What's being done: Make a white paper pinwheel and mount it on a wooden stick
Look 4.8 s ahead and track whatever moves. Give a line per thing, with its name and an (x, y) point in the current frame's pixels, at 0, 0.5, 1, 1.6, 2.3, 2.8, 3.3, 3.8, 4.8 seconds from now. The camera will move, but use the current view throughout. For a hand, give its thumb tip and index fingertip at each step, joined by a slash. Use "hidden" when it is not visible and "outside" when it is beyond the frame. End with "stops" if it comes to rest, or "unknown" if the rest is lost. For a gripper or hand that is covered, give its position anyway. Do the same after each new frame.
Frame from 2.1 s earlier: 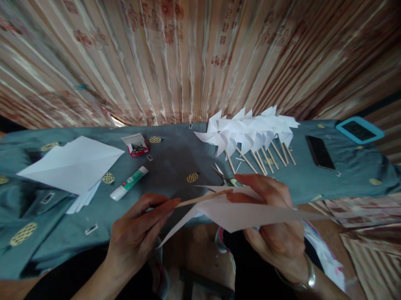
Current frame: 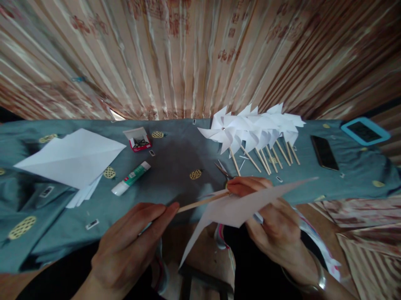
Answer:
white paper pinwheel on a wooden stick: (231, 205) (211, 186) (205, 190) (199, 163) (182, 121) (184, 113) (185, 113) (219, 143) (213, 144)
left hand: (158, 225)/(178, 207) (171, 204)/(182, 198) (168, 205)/(175, 203) (167, 191)/(172, 189) (183, 173)/(178, 164) (191, 165)/(186, 156) (197, 175)/(190, 165) (205, 194)/(200, 185) (205, 195)/(199, 185)
right hand: (240, 205)/(228, 190) (221, 184)/(214, 181) (213, 183)/(208, 180) (223, 164)/(232, 140) (221, 162)/(215, 157) (184, 185)/(181, 189) (197, 176)/(197, 183) (258, 137)/(243, 135) (234, 152)/(230, 154)

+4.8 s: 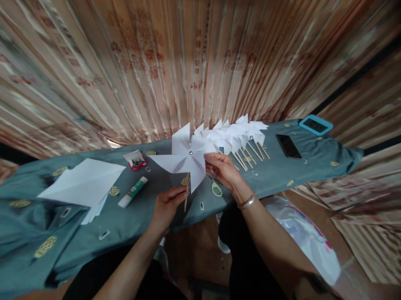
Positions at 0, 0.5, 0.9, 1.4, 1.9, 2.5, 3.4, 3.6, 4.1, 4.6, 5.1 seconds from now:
right hand: (203, 157)/(204, 159) (197, 163)/(196, 170) (222, 145)/(221, 145) (210, 155)/(212, 157) (202, 160)/(205, 165) (195, 167)/(198, 173) (208, 157)/(209, 157) (207, 158)/(209, 159) (205, 160)/(207, 162) (201, 161)/(205, 166) (195, 169)/(195, 177)

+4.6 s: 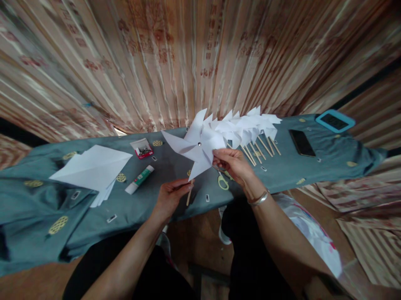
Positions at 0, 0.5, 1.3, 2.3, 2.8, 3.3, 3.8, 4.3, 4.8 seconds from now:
white paper pinwheel on a wooden stick: (199, 146) (196, 145) (199, 146) (200, 146) (205, 150) (202, 148) (199, 146) (194, 143) (201, 134)
left hand: (196, 185)/(193, 180) (192, 183)/(191, 178) (192, 185)/(191, 180) (193, 185)/(191, 180) (195, 188)/(195, 184) (194, 186)/(192, 181) (194, 185)/(192, 180) (192, 181)/(191, 176) (206, 170)/(204, 166)
right hand: (211, 152)/(214, 158) (205, 160)/(203, 168) (213, 153)/(213, 150) (236, 142)/(233, 145) (221, 148)/(222, 145) (216, 153)/(217, 152) (210, 156)/(211, 160) (196, 170)/(199, 177) (198, 161)/(200, 167)

